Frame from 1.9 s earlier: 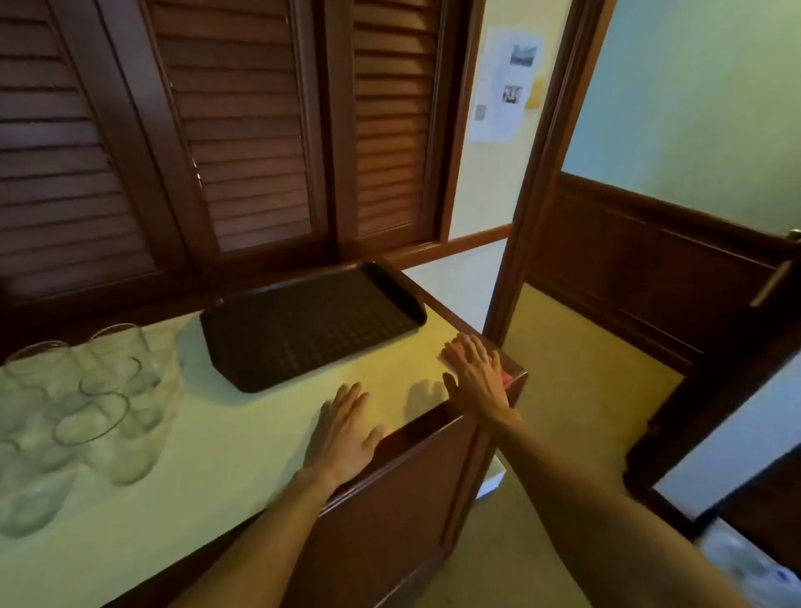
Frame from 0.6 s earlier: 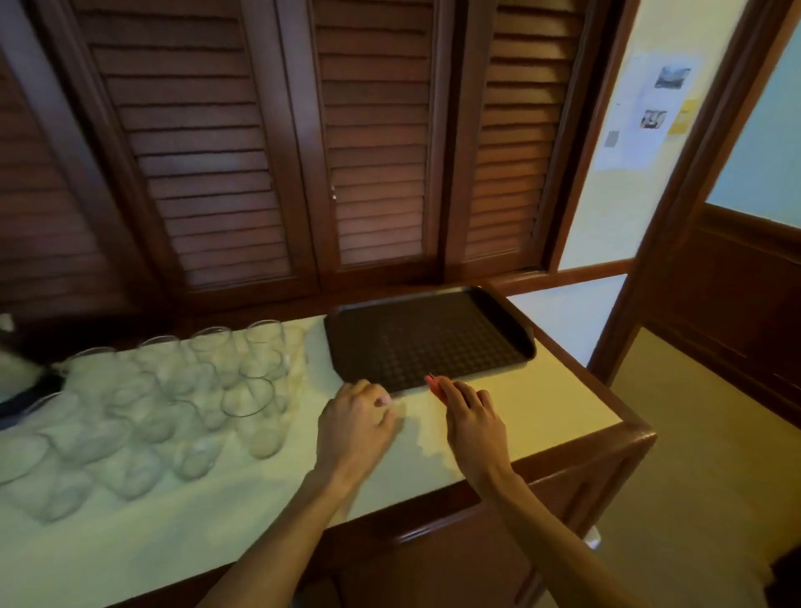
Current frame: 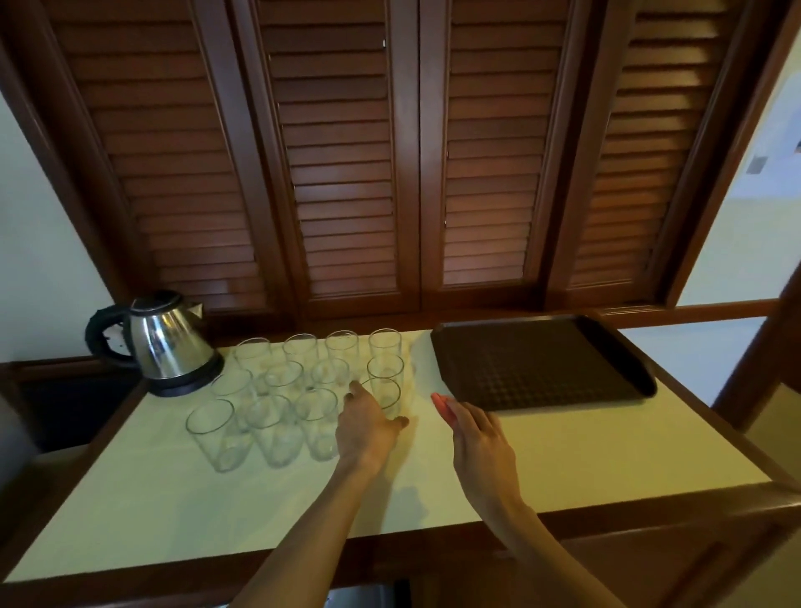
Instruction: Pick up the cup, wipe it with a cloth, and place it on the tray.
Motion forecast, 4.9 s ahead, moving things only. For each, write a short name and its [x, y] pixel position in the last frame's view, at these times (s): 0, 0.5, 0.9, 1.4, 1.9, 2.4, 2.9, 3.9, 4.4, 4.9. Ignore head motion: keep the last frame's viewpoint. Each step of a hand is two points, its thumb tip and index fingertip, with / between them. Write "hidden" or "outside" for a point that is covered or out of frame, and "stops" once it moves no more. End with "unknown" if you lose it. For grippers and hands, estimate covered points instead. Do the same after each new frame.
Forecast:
red cloth: [443, 409] [449, 333] [377, 198] [362, 318] [404, 351] [400, 339] [410, 303] [402, 327] [392, 341] [382, 329]
clear drinking glass: [382, 407] [382, 337] [348, 256] [346, 331] [388, 342] [381, 326] [389, 343] [378, 342] [375, 332] [368, 338]
left hand: [406, 415]/[357, 380] [395, 327]/[362, 308] [336, 220]/[377, 236] [341, 304]/[381, 311] [373, 318]/[411, 321] [366, 298]/[399, 302] [374, 316]/[413, 320] [361, 305]/[393, 315] [362, 303]/[396, 312] [355, 314]/[393, 318]
right hand: [453, 428]/[446, 398] [464, 330]/[466, 304] [369, 233]/[388, 176] [363, 355]/[371, 304] [396, 372]/[411, 319] [391, 351]/[410, 299] [402, 326]/[423, 278] [387, 330]/[412, 286] [383, 350]/[406, 301] [382, 356]/[395, 308]

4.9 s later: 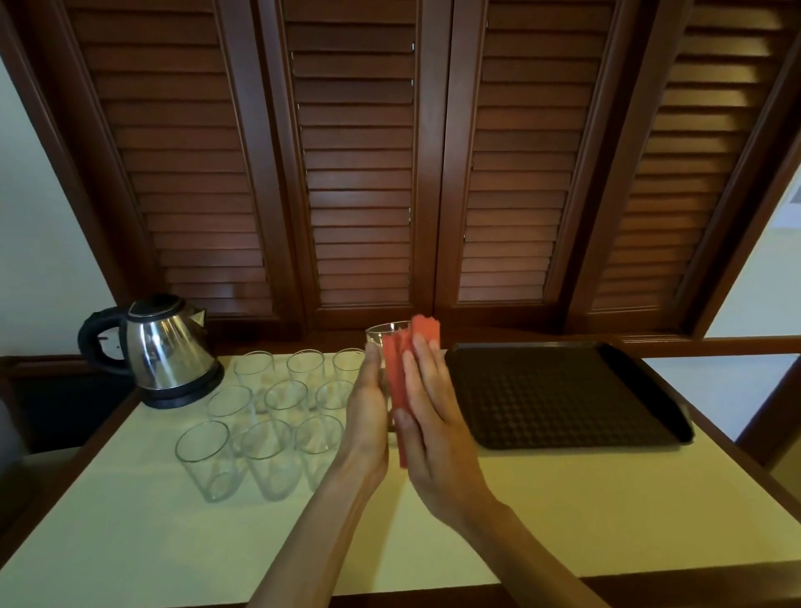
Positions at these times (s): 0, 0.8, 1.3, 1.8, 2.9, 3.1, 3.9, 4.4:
red cloth: [403, 364] [424, 346] [425, 360] [413, 370] [410, 347] [414, 363] [414, 387] [449, 388]
clear drinking glass: [386, 370] [397, 366] [397, 356] [395, 370] [385, 374] [394, 374] [385, 353] [398, 352]
left hand: [372, 342]/[413, 347] [391, 337]/[425, 339] [386, 326]/[420, 329] [380, 335]/[422, 342] [373, 347]/[416, 352] [382, 341]/[418, 347] [375, 325]/[409, 329] [412, 356]/[377, 330]
right hand: [402, 395]/[419, 339] [415, 364]/[438, 313] [419, 367]/[438, 317] [407, 397]/[417, 346] [397, 384]/[404, 331] [413, 365]/[424, 319] [383, 414]/[413, 346] [450, 371]/[444, 338]

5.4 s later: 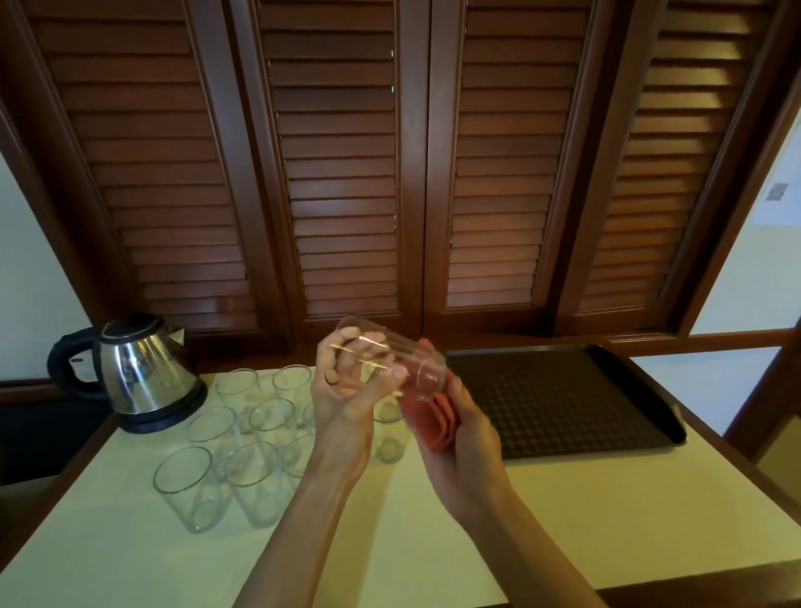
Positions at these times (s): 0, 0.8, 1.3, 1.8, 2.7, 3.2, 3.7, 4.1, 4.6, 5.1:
red cloth: [428, 404] [401, 363] [411, 328] [419, 340] [405, 338] [396, 353] [393, 343] [395, 366] [422, 343] [405, 374]
clear drinking glass: [390, 357] [389, 345] [390, 357] [391, 358] [387, 359] [380, 352] [377, 366] [379, 362] [404, 377] [382, 363]
left hand: [401, 373]/[362, 331] [380, 348]/[399, 336] [381, 360]/[404, 341] [378, 359]/[401, 339] [370, 348]/[400, 340] [367, 337]/[402, 330] [364, 342]/[404, 336] [363, 340]/[400, 339] [386, 357]/[413, 347] [360, 343]/[389, 329]
right hand: [443, 379]/[421, 357] [395, 405]/[407, 349] [410, 355]/[416, 308] [412, 357]/[422, 309] [406, 359]/[408, 312] [401, 381]/[393, 337] [395, 373]/[396, 324] [399, 397]/[393, 348] [424, 352]/[423, 309] [406, 394]/[404, 343]

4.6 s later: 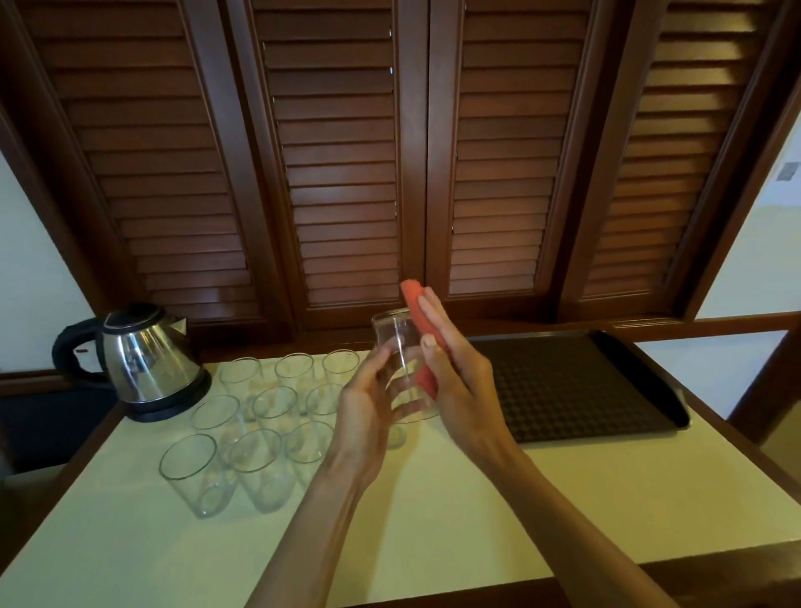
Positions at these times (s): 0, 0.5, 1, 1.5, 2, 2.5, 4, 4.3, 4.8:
red cloth: [422, 328] [405, 360] [407, 331] [415, 360] [413, 346] [434, 358] [411, 362] [401, 359] [395, 391]
clear drinking glass: [404, 364] [382, 349] [384, 354] [385, 353] [388, 353] [405, 362] [382, 351] [376, 349] [385, 355]
left hand: [386, 344]/[414, 333] [360, 329]/[389, 315] [383, 331]/[408, 323] [377, 334]/[405, 323] [367, 326]/[411, 329] [381, 345]/[405, 331] [369, 322]/[389, 320] [373, 323]/[399, 317] [385, 346]/[404, 349]
right hand: [424, 338]/[422, 295] [406, 380]/[404, 329] [408, 353]/[411, 305] [415, 366]/[418, 318] [414, 362]/[417, 317] [435, 342]/[441, 307] [411, 374]/[412, 323] [406, 386]/[398, 340] [393, 429]/[389, 370]

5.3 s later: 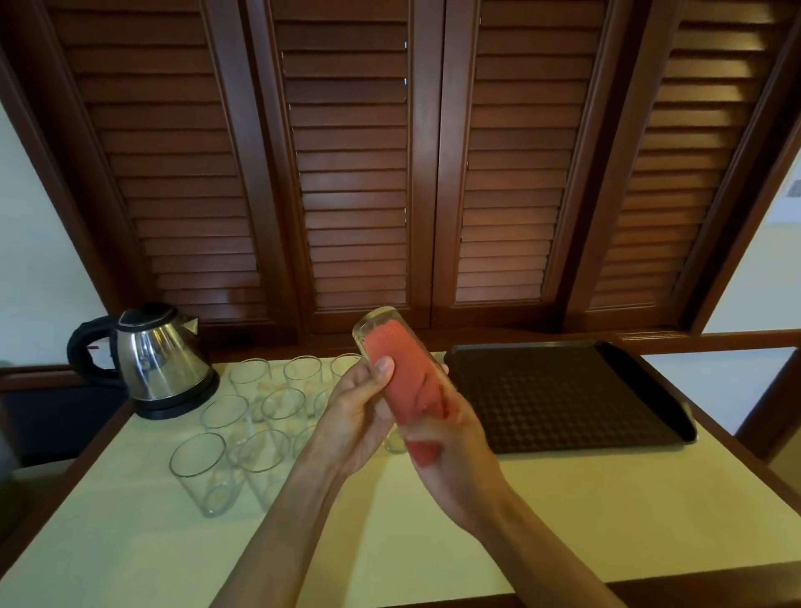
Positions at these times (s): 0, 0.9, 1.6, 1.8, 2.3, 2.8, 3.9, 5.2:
red cloth: [408, 385] [473, 421] [433, 367] [421, 338] [420, 341] [394, 345] [507, 442] [527, 399]
clear drinking glass: [399, 360] [363, 354] [397, 365] [406, 378] [394, 364] [395, 381] [473, 353] [481, 342]
left hand: [406, 352]/[416, 350] [368, 352]/[367, 329] [429, 412]/[409, 337] [421, 429]/[414, 362] [411, 410]/[402, 349] [417, 418]/[409, 364] [477, 338]/[467, 336] [490, 342]/[470, 329]
right hand: [387, 440]/[375, 363] [483, 430]/[471, 375] [431, 378]/[433, 322] [440, 351]/[421, 321] [440, 363]/[419, 334] [424, 366]/[396, 344] [516, 463]/[502, 449] [529, 426]/[510, 399]

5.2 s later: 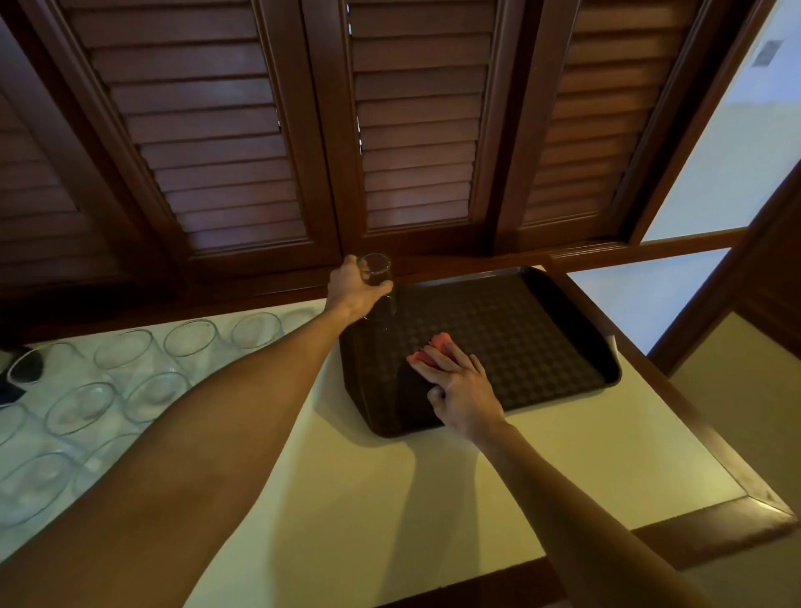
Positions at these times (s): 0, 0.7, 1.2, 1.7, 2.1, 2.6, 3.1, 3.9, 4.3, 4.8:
red cloth: [431, 351] [429, 350] [377, 378] [326, 388] [152, 442] [89, 395] [126, 381] [131, 412] [134, 381] [122, 433]
clear drinking glass: [258, 412] [258, 412] [259, 400] [231, 392] [167, 393] [122, 407] [156, 424] [144, 406] [165, 411] [134, 405]
left hand: [389, 284]/[367, 268] [371, 280]/[341, 261] [276, 410]/[234, 366] [242, 399]/[217, 352] [106, 362]/[212, 357] [54, 386]/[177, 355] [72, 392]/[194, 359] [82, 370]/[191, 341] [91, 380]/[191, 352] [57, 372]/[138, 337]
right hand: [432, 383]/[411, 352] [435, 382]/[412, 353] [399, 388]/[368, 371] [350, 382]/[339, 335] [130, 491]/[133, 399] [75, 476]/[90, 366] [121, 404]/[141, 311] [104, 437]/[145, 330] [119, 406]/[161, 303] [100, 456]/[158, 343]

